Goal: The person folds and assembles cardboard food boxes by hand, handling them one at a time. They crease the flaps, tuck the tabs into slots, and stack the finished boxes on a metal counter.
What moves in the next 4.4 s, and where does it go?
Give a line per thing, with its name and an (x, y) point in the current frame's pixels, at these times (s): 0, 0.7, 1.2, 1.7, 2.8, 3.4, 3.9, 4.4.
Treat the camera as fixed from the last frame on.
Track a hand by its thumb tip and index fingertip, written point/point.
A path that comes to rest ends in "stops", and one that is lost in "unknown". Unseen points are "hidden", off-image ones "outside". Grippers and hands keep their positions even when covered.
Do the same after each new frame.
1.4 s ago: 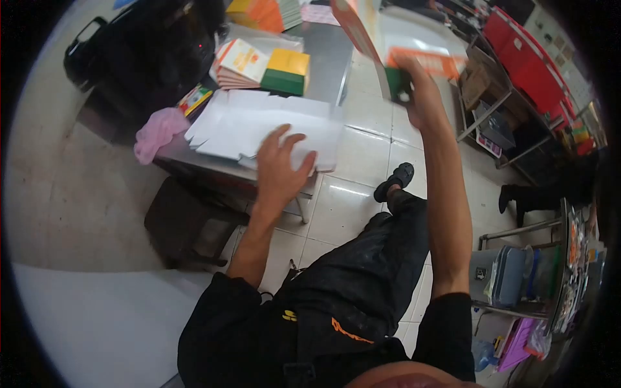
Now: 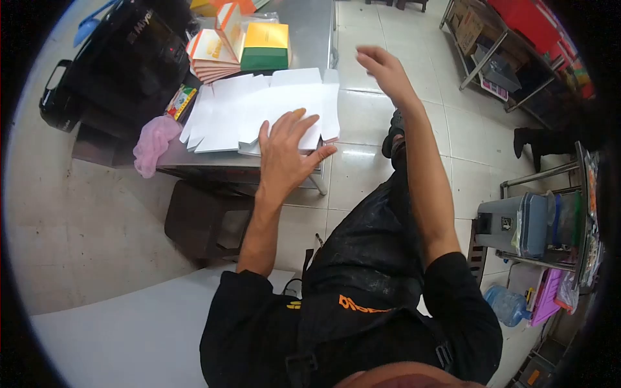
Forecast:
printed food box blank with white inside: (262, 109) (274, 100) (274, 99) (274, 87) (412, 125) (388, 125) stops
left hand: (334, 151)/(315, 121) (327, 128)/(319, 125) (299, 117)/(283, 122) (328, 206)/(292, 229) (408, 133)/(401, 120) (410, 127)/(404, 126) (416, 133)/(414, 126) (413, 133)/(410, 125)
right hand: (358, 57)/(357, 50) (409, 131)/(407, 128) (405, 134)/(405, 130) (403, 133)/(402, 130) (427, 138)/(426, 124) (421, 132)/(419, 125) (425, 133)/(420, 124) (423, 136)/(417, 131)

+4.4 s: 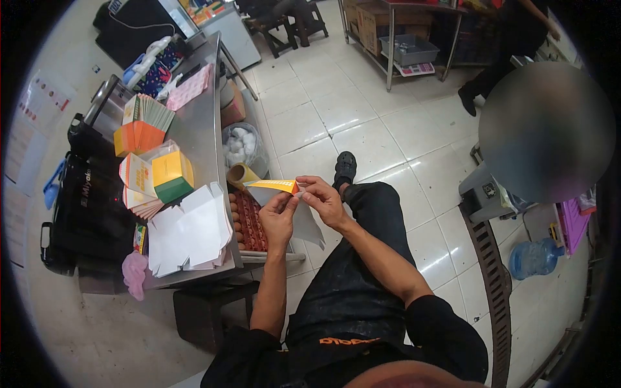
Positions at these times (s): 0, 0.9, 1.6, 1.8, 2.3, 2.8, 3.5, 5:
printed food box blank with white inside: (283, 198) (295, 207) (297, 205) (294, 197) (291, 214) (291, 222) (300, 225) (271, 186)
left hand: (297, 198)/(293, 191) (304, 190)/(296, 184) (260, 197)/(264, 204) (269, 198)/(265, 206) (289, 204)/(280, 202) (288, 213)/(292, 209) (298, 227)/(297, 221) (285, 185)/(281, 181)
right hand: (305, 196)/(298, 194) (308, 192)/(300, 188) (310, 188)/(316, 166) (312, 193)/(311, 182) (303, 209)/(300, 203) (300, 216)/(300, 210) (301, 225)/(300, 211) (309, 198)/(312, 186)

